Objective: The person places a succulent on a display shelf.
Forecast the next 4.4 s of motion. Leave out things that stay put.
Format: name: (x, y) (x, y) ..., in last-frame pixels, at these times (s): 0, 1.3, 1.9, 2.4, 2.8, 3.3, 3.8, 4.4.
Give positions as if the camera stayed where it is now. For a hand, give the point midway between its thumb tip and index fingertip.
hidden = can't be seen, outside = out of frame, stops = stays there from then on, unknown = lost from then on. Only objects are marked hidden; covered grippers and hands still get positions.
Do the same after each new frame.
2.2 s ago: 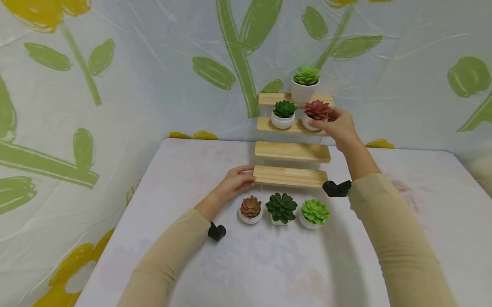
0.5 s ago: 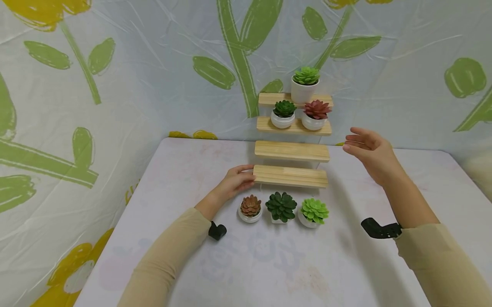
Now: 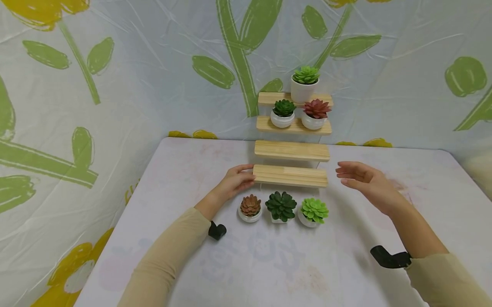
light green succulent in low round white pot: (313, 212) (313, 212) (312, 212) (312, 212) (316, 209) (319, 201) (322, 188) (319, 176)
right hand: (347, 173) (323, 212) (319, 214) (319, 213) (323, 210) (325, 203) (328, 190) (325, 178)

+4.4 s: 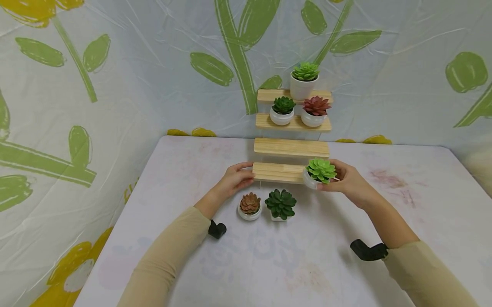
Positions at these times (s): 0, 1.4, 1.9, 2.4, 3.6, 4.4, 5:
light green succulent in low round white pot: (319, 174) (299, 144) (295, 139) stops
right hand: (324, 176) (305, 143) (303, 139) (304, 139) (323, 144) (333, 178) (315, 203)

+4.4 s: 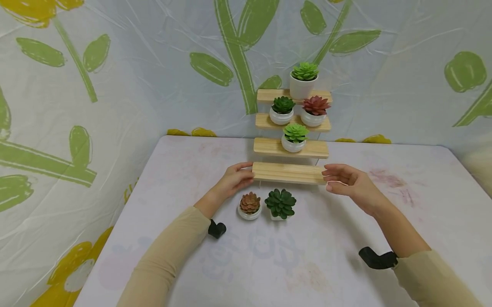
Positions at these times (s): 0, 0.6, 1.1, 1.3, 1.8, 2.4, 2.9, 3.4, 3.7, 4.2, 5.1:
dark green succulent in square white pot: (280, 205) (280, 205) (280, 205) (280, 205) (280, 204) (279, 204) (277, 202) (277, 193) (275, 182) (273, 165) (272, 161)
right hand: (333, 178) (315, 202) (302, 205) (299, 205) (293, 205) (291, 207) (290, 204) (288, 196) (287, 185) (284, 168) (287, 162)

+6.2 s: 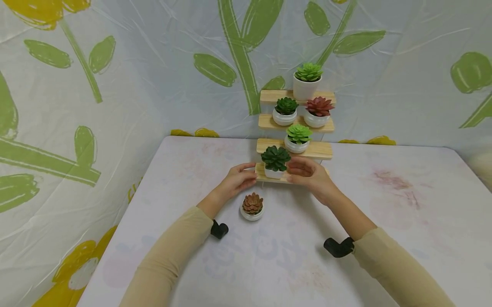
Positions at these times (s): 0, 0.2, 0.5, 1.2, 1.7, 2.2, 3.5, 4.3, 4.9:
brown succulent in round white pot: (252, 206) (252, 206) (252, 206) (252, 206) (252, 206) (252, 207) (263, 206) (287, 200) (303, 188)
right hand: (296, 169) (299, 172) (301, 180) (284, 203) (265, 206) (261, 207) (272, 205) (297, 199) (312, 188)

